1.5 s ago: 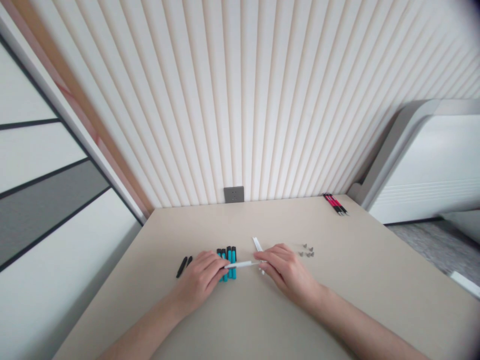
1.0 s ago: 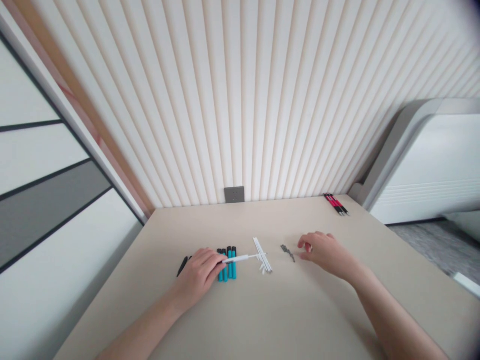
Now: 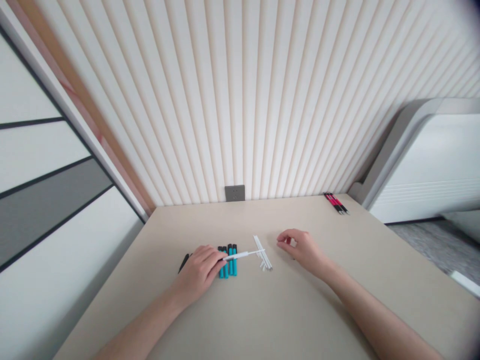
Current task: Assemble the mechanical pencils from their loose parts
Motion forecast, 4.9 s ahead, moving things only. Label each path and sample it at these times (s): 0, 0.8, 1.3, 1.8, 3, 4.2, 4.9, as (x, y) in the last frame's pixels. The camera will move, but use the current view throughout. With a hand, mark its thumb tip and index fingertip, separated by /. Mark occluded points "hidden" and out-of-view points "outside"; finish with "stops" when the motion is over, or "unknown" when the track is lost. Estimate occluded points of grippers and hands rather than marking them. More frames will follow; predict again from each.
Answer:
white pencil barrel: (237, 256) (237, 257) (237, 256) (237, 258) (208, 230) (228, 253) (240, 264)
small metal spring: (279, 243) (269, 247) (267, 248) (263, 253) (228, 219) (252, 250) hidden
black pencil grip: hidden hidden hidden hidden hidden (276, 247) (267, 260)
left hand: (224, 263)/(228, 260) (225, 262)/(228, 261) (224, 262)/(227, 260) (224, 264)/(228, 261) (195, 241)/(199, 236) (217, 259)/(221, 258) (226, 269)/(230, 267)
right hand: (279, 243)/(278, 244) (271, 247)/(271, 245) (269, 249)/(269, 248) (266, 256)/(267, 254) (247, 271)/(240, 270) (278, 250)/(269, 243) (266, 263)/(262, 253)

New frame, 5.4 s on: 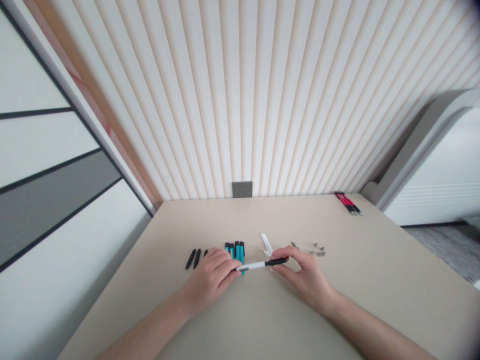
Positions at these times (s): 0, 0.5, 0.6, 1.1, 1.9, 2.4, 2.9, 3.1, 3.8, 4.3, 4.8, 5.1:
white pencil barrel: (252, 266) (254, 268) (252, 264) (250, 264) (250, 266) (250, 268) (244, 255) (243, 254) (246, 258) stops
black pencil grip: (276, 262) (274, 268) (270, 262) (271, 263) (271, 265) (268, 268) (262, 252) (262, 252) (265, 257) (266, 258) stops
left hand: (239, 271)/(242, 270) (239, 273)/(243, 270) (237, 270)/(240, 267) (235, 267)/(239, 264) (235, 269)/(239, 265) (235, 270)/(239, 267) (231, 259)/(233, 257) (231, 259)/(233, 256) (232, 263)/(236, 260) stops
right hand: (274, 266)/(272, 258) (276, 261)/(267, 260) (275, 262)/(267, 254) (277, 260)/(272, 271) (278, 262)/(280, 281) (275, 269)/(280, 287) (310, 250)/(311, 249) (308, 248)/(310, 253) (276, 258)/(273, 257) (276, 262)/(272, 256) (277, 260)/(274, 260) (278, 261)/(277, 272)

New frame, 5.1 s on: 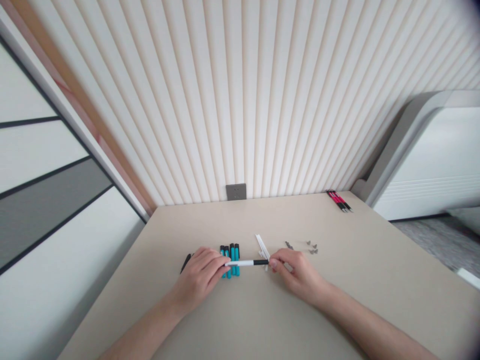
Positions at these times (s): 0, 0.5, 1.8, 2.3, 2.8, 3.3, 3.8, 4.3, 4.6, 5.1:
black pencil grip: (261, 262) (261, 259) (267, 253) (266, 258) (270, 254) (267, 260) (268, 258) (269, 255) (268, 254) (265, 262)
metal cone tip: (271, 262) (271, 259) (278, 252) (277, 256) (280, 250) (277, 257) (278, 255) (279, 252) (278, 252) (276, 261)
right hand: (272, 262)/(272, 273) (271, 264)/(266, 260) (277, 256)/(271, 255) (275, 258)/(270, 259) (278, 253)/(274, 254) (275, 259)/(270, 261) (276, 257)/(271, 258) (277, 256)/(271, 256) (277, 257)/(271, 255) (273, 264)/(268, 260)

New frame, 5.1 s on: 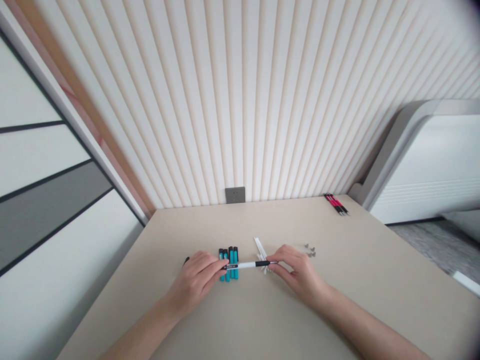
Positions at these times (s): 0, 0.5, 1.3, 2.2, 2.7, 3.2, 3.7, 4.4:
white pencil barrel: (243, 265) (246, 269) (282, 214) (330, 202) stops
black pencil grip: (263, 263) (265, 267) (298, 221) (336, 210) stops
metal cone tip: (274, 263) (288, 246) (306, 225) hidden hidden hidden hidden hidden
left hand: (222, 272)/(229, 264) (226, 275)/(232, 268) (220, 265)/(227, 257) (222, 266)/(230, 264) (224, 268)/(231, 267) (225, 275)/(235, 263) (226, 284)/(233, 260) (195, 288)/(201, 250)
right hand: (271, 267)/(266, 263) (269, 270)/(263, 268) (299, 226)/(295, 222) (338, 214)/(339, 211) (339, 213)/(338, 211) (333, 211)/(329, 208) (286, 238)/(277, 235) (289, 237)/(283, 236)

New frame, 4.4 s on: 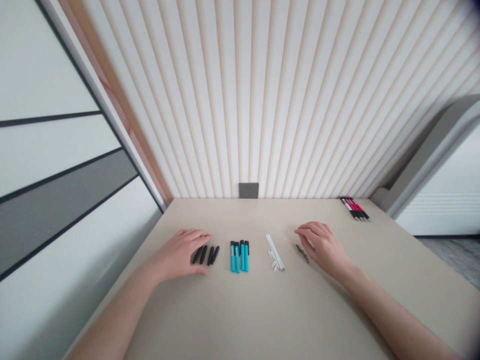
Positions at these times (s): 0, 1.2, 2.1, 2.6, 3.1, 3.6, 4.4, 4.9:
black pencil grip: (215, 255) (217, 254) (232, 252) (257, 281) (256, 277) (256, 269) (252, 270) (251, 261)
left hand: (207, 273)/(214, 239) (212, 263)/(223, 245) (231, 261)/(233, 243) (262, 302)/(257, 279) (252, 278)/(252, 277) (249, 276)/(250, 272) (246, 273)/(250, 271) (244, 265)/(247, 264)
right hand: (303, 236)/(295, 234) (302, 238)/(294, 235) (300, 238)/(292, 236) (261, 298)/(251, 294) (267, 285)/(257, 277) (270, 275)/(263, 271) (285, 250)/(280, 249) (298, 242)/(297, 246)

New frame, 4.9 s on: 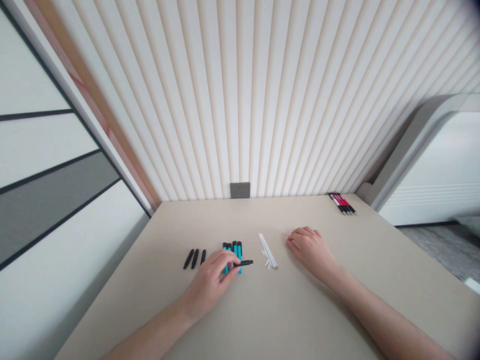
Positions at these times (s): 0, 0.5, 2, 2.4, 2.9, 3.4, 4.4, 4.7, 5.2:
black pencil grip: (244, 263) (244, 263) (256, 271) (256, 270) (253, 268) stops
thin white inner tube: hidden hidden hidden hidden (269, 248) (272, 244) (271, 239) (282, 248) (280, 255)
left hand: (237, 268)/(239, 266) (237, 267)/(239, 265) (250, 275)/(251, 273) (255, 281)/(259, 275) (250, 274)/(253, 270) (248, 272)/(252, 270) stops
right hand: (290, 241)/(289, 245) (286, 239)/(287, 244) (272, 272)/(266, 264) (274, 265)/(265, 259) (276, 255)/(271, 254) (284, 253)/(283, 259) (276, 253)/(272, 248) (276, 257)/(275, 258) (274, 261)/(275, 260)

